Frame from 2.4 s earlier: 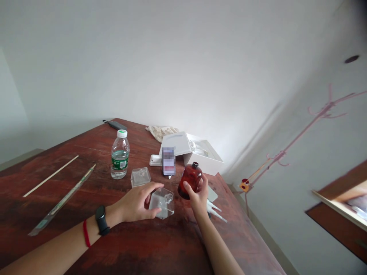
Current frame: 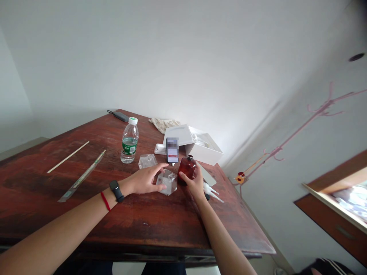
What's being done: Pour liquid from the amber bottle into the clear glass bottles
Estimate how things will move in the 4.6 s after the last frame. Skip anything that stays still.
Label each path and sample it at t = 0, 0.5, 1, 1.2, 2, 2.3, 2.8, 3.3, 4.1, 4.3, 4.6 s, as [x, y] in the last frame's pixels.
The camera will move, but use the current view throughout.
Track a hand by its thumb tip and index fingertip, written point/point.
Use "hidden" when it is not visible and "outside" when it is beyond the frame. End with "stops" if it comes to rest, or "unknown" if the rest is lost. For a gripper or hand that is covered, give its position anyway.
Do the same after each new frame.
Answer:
amber bottle: [187, 170] [186, 170] [186, 170] [184, 171] [183, 168] [184, 168] [187, 167] [199, 160] [190, 165] [187, 166] [183, 170]
left hand: [165, 188]/[168, 166] [166, 189]/[169, 167] [167, 186]/[169, 169] [167, 186]/[170, 169] [167, 186]/[170, 165] [168, 183]/[168, 164] [165, 180]/[166, 162] [165, 181]/[166, 162] [165, 175]/[167, 160] stops
right hand: [181, 173]/[191, 161] [180, 173]/[190, 162] [178, 175]/[188, 161] [174, 180]/[188, 160] [176, 180]/[185, 164] [178, 181]/[184, 164] [185, 177]/[189, 165] [196, 166]/[200, 162] [195, 170]/[190, 163] [195, 169]/[189, 165] [191, 171]/[185, 166]

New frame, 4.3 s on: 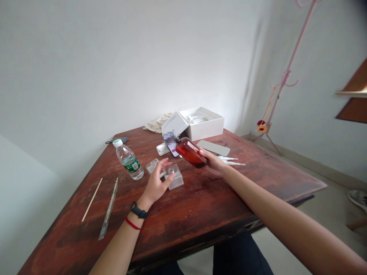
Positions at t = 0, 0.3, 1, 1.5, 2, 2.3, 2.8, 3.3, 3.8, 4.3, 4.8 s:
amber bottle: [190, 153] [188, 159] [189, 162] [190, 163] [190, 163] [190, 164] [190, 163] [192, 159] stops
clear square glass bottle: [173, 176] [173, 176] [174, 178] [174, 179] [173, 180] [173, 180] [171, 177] [167, 172] [164, 171] [168, 174] [170, 175]
left hand: [173, 174]/[169, 159] [173, 173]/[169, 160] [172, 173]/[169, 161] [172, 171]/[169, 161] [173, 173]/[170, 161] [173, 172]/[169, 159] [180, 188]/[171, 163] [177, 180]/[165, 160] [176, 178]/[164, 154] [179, 180]/[167, 156] [179, 180]/[168, 158]
right hand: [197, 152]/[192, 151] [195, 156]/[188, 154] [193, 154]/[189, 158] [193, 154]/[186, 157] [193, 154]/[187, 156] [193, 154]/[186, 157] [194, 154]/[188, 158] [198, 151]/[191, 154] [199, 152]/[193, 152] [200, 155]/[195, 150] [199, 156]/[196, 153]

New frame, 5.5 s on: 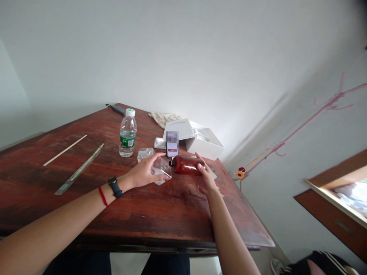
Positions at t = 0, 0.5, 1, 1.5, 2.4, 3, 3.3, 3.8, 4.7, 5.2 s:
left hand: [169, 178]/[166, 155] [169, 178]/[167, 160] [170, 180]/[167, 161] [170, 180]/[166, 161] [170, 181]/[169, 162] stops
right hand: [197, 164]/[196, 155] [197, 164]/[197, 159] [198, 164]/[199, 156] [198, 164]/[199, 155] [198, 164]/[201, 154] [199, 164]/[201, 156] [198, 164]/[201, 156] [198, 164]/[202, 157] stops

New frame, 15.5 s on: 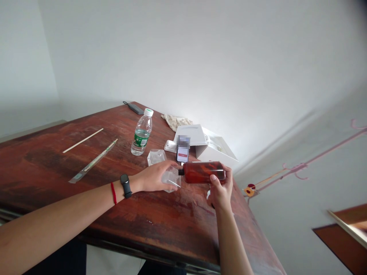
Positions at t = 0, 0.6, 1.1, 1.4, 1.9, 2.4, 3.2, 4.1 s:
right hand: [209, 174]/[218, 166] [210, 175]/[219, 167] [211, 178]/[223, 170] [211, 178]/[222, 169] [210, 175]/[221, 165] [208, 174]/[220, 163] [207, 172]/[219, 159] [204, 171]/[216, 154]

